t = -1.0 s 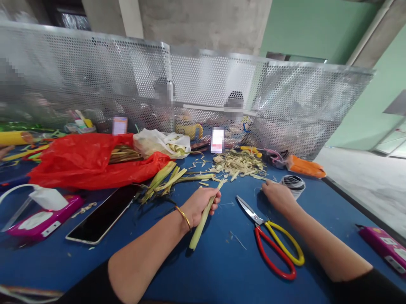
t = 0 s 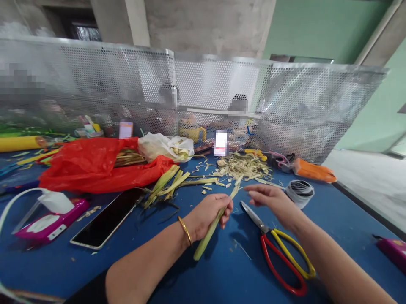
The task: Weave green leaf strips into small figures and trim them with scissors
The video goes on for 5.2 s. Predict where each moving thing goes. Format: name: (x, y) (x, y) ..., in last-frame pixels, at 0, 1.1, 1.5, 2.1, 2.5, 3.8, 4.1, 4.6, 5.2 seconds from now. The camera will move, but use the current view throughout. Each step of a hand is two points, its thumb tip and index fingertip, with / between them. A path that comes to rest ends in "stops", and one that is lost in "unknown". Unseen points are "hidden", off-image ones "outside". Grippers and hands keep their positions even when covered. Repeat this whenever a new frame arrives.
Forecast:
bunch of pale green leaf strips: (216, 221) (227, 216) (221, 216) (237, 205) (245, 200) (237, 197) (201, 202) (234, 197) (238, 194)
left hand: (233, 201)/(232, 210) (246, 195)/(246, 202) (239, 195)/(241, 200) (237, 206)/(237, 217) (242, 201)/(243, 213) (234, 197)/(236, 208) (237, 216)/(236, 222) (233, 200)/(234, 208) (237, 197)/(237, 208)
right hand: (247, 190)/(243, 187) (245, 202)/(241, 203) (247, 199)/(248, 206) (250, 201)/(250, 208) (245, 199)/(249, 209) (243, 220)/(243, 232) (250, 206)/(251, 219) (244, 205)/(245, 217) (247, 201)/(246, 211)

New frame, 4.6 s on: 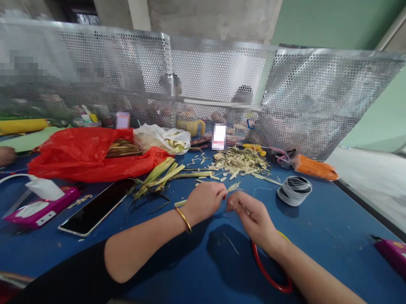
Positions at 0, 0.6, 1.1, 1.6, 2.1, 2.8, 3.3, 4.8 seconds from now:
bunch of pale green leaf strips: (226, 191) (229, 188) (232, 199) (207, 244) (199, 260) (201, 247) (196, 254) (197, 250)
left hand: (225, 193)/(225, 202) (228, 191)/(228, 202) (227, 203)/(229, 213) (230, 215)/(232, 226) (227, 229)/(232, 230) (229, 208)/(222, 213) (225, 212)/(223, 218) (225, 211)/(223, 211)
right hand: (233, 199)/(234, 211) (237, 195)/(235, 206) (238, 196)/(236, 208) (232, 203)/(233, 214) (234, 206)/(236, 215) (230, 207)/(232, 217) (223, 212)/(227, 222) (223, 216)/(227, 224)

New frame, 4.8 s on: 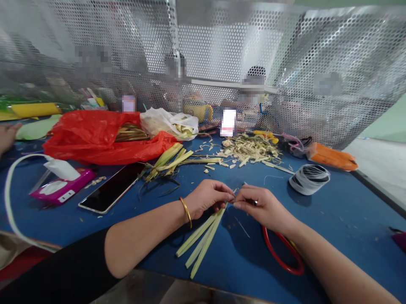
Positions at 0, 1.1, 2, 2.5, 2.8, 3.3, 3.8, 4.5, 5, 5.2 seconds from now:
bunch of pale green leaf strips: (208, 231) (206, 228) (211, 227) (212, 225) (211, 223) (212, 221) (210, 224) (212, 231) stops
left hand: (236, 198)/(234, 197) (227, 196)/(230, 197) (232, 193)/(230, 195) (232, 191)/(230, 194) (231, 190)/(230, 193) (224, 182)/(223, 191) (233, 182)/(227, 190) (235, 197)/(233, 197) (237, 194)/(233, 197) (238, 193)/(233, 196)
right hand: (235, 202)/(239, 210) (236, 198)/(231, 195) (233, 195)/(233, 198) (235, 192)/(234, 194) (240, 191)/(238, 193) (238, 191)/(239, 197) (235, 192)/(238, 200) (236, 191)/(239, 199) (237, 199)/(228, 194) (235, 199)/(233, 203)

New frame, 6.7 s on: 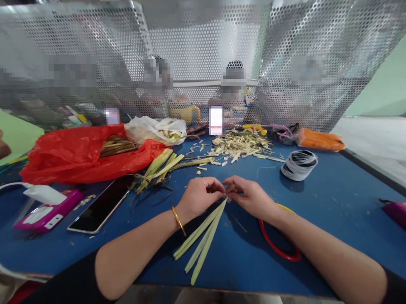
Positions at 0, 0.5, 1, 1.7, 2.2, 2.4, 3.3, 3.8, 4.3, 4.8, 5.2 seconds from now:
scissors with red and yellow handles: (267, 230) (267, 230) (267, 230) (267, 230) (267, 230) (267, 230) (267, 230) (267, 230) (265, 210) (236, 214) (225, 212)
bunch of pale green leaf strips: (207, 230) (205, 230) (207, 226) (205, 222) (203, 225) (202, 224) (201, 211) (198, 208) (188, 186) (193, 164) (193, 164)
left hand: (222, 195)/(225, 194) (223, 192)/(227, 192) (225, 190)/(224, 192) (218, 180)/(217, 184) (220, 184)/(218, 188) (221, 181)/(220, 185) (226, 186)/(225, 189) (225, 182)/(216, 187) (210, 169)/(208, 173) (201, 163)/(199, 172) (197, 164)/(200, 170)
right hand: (231, 195)/(223, 187) (226, 194)/(222, 193) (228, 189)/(229, 194) (225, 190)/(227, 198) (225, 196)/(228, 204) (224, 191)/(230, 200) (231, 188)/(234, 193) (234, 207)/(232, 210) (283, 224)/(265, 203) (256, 208)/(230, 206) (250, 194)/(216, 211)

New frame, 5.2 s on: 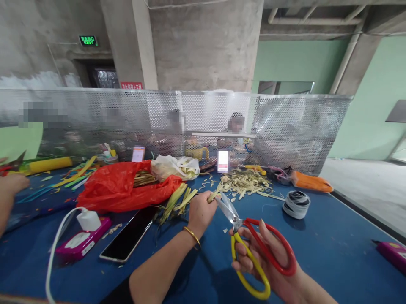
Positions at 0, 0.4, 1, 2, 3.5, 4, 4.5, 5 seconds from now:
scissors with red and yellow handles: (246, 234) (247, 231) (247, 228) stops
bunch of pale green leaf strips: (213, 198) (215, 199) (235, 176) (215, 217) (219, 217) (219, 214) (222, 200) (241, 193)
left hand: (216, 198)/(218, 204) (218, 200)/(217, 209) (239, 181)/(235, 185) (222, 188)/(224, 202) (220, 189)/(225, 200) (220, 194)/(225, 205) (223, 179)/(224, 181) (230, 172)/(231, 177)
right hand: (261, 221)/(238, 235) (250, 217)/(235, 230) (254, 234)/(247, 222) (251, 229)/(245, 218) (241, 202)/(238, 199) (229, 184)/(228, 179) (232, 183)/(229, 181) (237, 185)/(240, 192)

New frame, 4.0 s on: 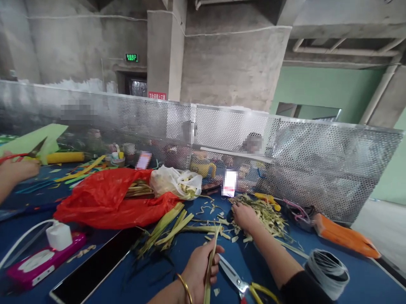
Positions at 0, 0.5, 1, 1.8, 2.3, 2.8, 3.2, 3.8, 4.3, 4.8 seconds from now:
bunch of pale green leaf strips: (211, 263) (217, 247) (245, 243) (249, 222) (245, 212) (245, 227) (234, 236) (243, 224) (250, 234) (244, 235)
left hand: (217, 233)/(221, 250) (223, 214)/(224, 218) (233, 207)/(234, 214) (245, 231)/(249, 232) (240, 224)/(245, 231) (237, 218)/(240, 224) (232, 215)/(235, 219) (246, 223)/(248, 231) (257, 241)/(256, 252) (253, 232)/(259, 246)
right hand: (231, 214)/(231, 208) (235, 220)/(231, 216) (240, 229)/(244, 241) (251, 220)/(247, 219) (255, 214)/(255, 224) (253, 234)/(245, 236) (243, 253)/(237, 263) (256, 210)/(255, 209) (254, 225)/(250, 229) (265, 214)/(261, 213)

